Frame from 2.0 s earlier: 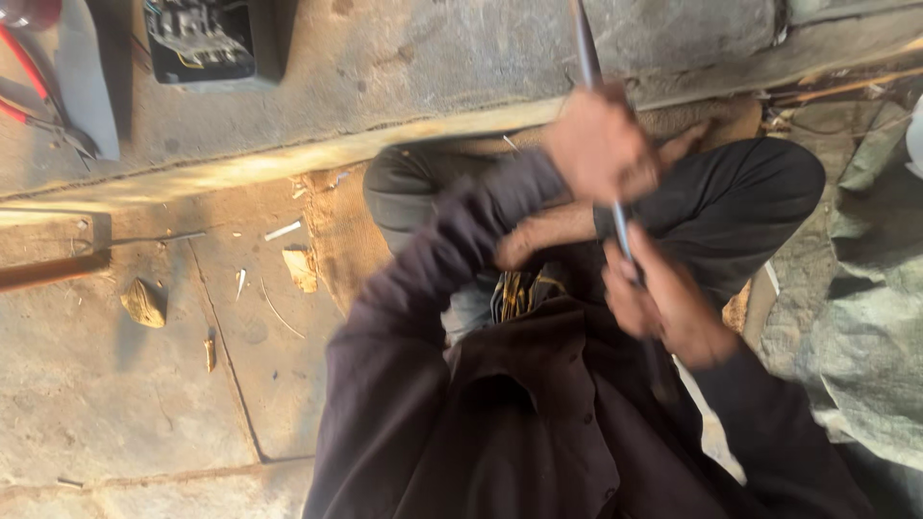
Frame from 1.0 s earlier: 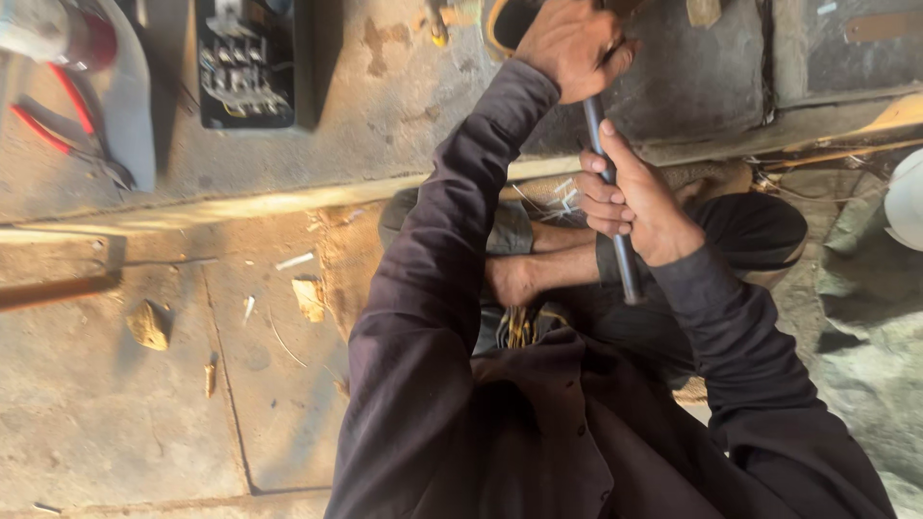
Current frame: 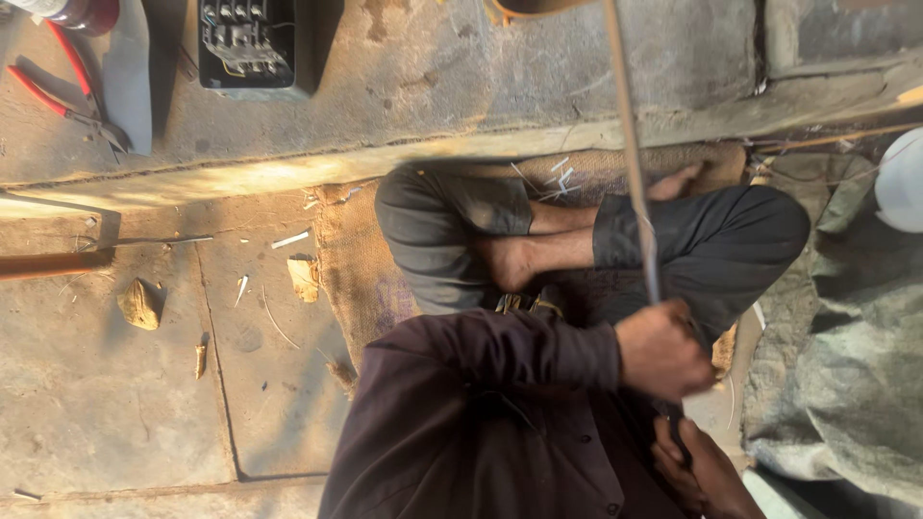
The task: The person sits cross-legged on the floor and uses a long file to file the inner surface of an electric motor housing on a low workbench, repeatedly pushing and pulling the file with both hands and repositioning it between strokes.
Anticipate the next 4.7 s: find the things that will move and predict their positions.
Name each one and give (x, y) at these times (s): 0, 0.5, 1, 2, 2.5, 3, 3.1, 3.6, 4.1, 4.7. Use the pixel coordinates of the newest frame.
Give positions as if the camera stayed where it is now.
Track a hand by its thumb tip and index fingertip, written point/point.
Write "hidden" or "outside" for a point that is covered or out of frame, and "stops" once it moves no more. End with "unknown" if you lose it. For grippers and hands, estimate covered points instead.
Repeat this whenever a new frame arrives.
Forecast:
long metal file with dark handle: (653, 293) (614, 190) (614, 166) (562, 120) (565, 165) (553, 70) (563, 127) (571, 148) (569, 143) (577, 159)
left hand: (698, 379)/(672, 373) (671, 279)/(628, 263) (676, 256)/(635, 243) (610, 142)/(574, 146) (614, 228)/(591, 221) (587, 55)/(553, 65) (597, 127)/(571, 131) (614, 150)/(573, 152) (614, 211)/(583, 206) (620, 200)/(585, 199)
right hand: (689, 421)/(679, 457) (653, 323)/(638, 364) (646, 315)/(632, 349) (577, 233)/(553, 249) (593, 306)/(584, 333) (571, 150)/(572, 189) (584, 204)/(578, 251) (588, 240)/(577, 268) (591, 286)/(580, 310) (595, 271)/(586, 294)

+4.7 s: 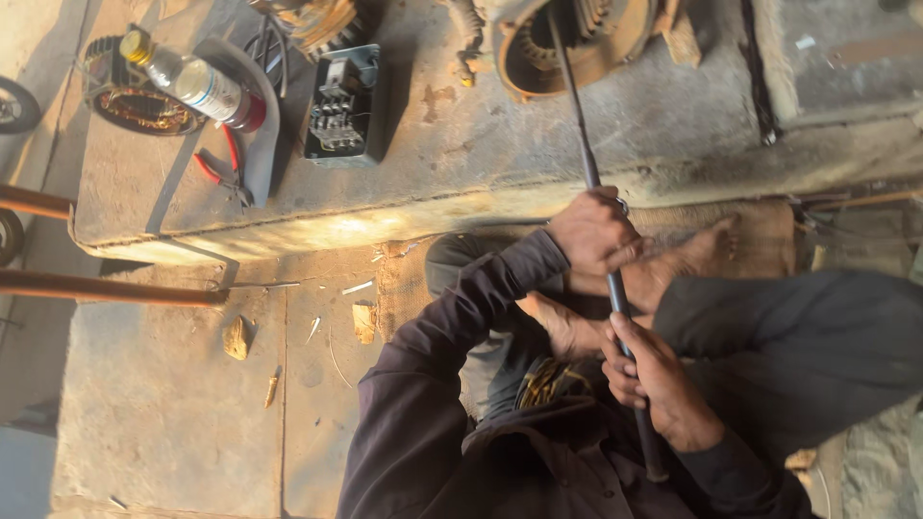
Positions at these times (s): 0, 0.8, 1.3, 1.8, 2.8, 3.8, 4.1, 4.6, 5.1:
long metal file with dark handle: (598, 211) (607, 199) (573, 193) (583, 199) stops
left hand: (643, 247)/(611, 249) (637, 256)/(607, 257) (613, 232)/(577, 233) (621, 243)/(599, 245) (624, 248)/(595, 254) stops
right hand: (623, 317)/(615, 341) (633, 322)/(621, 351) (584, 310)/(569, 335) (602, 317)/(589, 339) stops

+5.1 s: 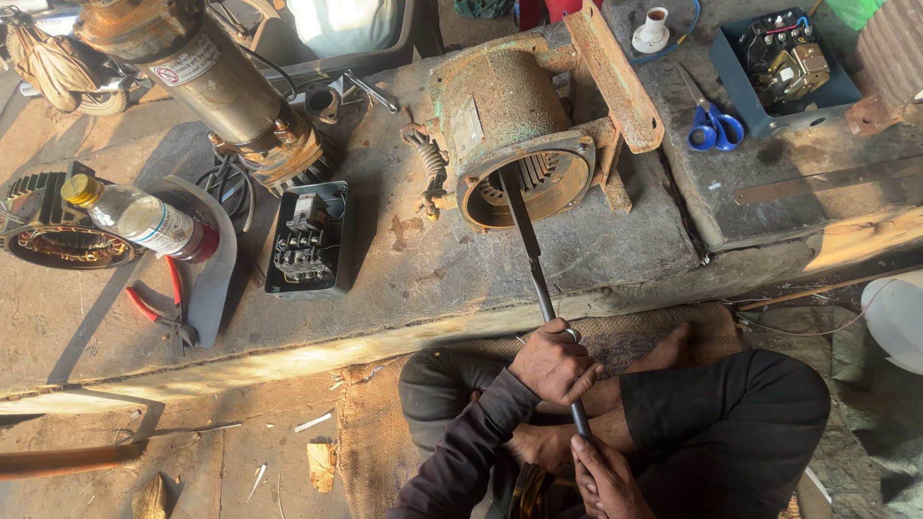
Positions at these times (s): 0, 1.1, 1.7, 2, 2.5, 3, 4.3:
long metal file with dark handle: (549, 317) (530, 285) (542, 321) (549, 325) (540, 336) (536, 339) (541, 303)
left hand: (598, 369)/(572, 375) (564, 265)/(539, 279) (593, 372)/(563, 379) (598, 358)/(563, 365) (587, 384)/(561, 389) (580, 384)/(571, 378) (580, 311)/(557, 320)
right hand: (578, 436)/(575, 462) (564, 364)/(543, 382) (590, 494)/outside (595, 472)/(578, 502) (578, 504)/outside (580, 507)/outside (579, 409)/(560, 431)

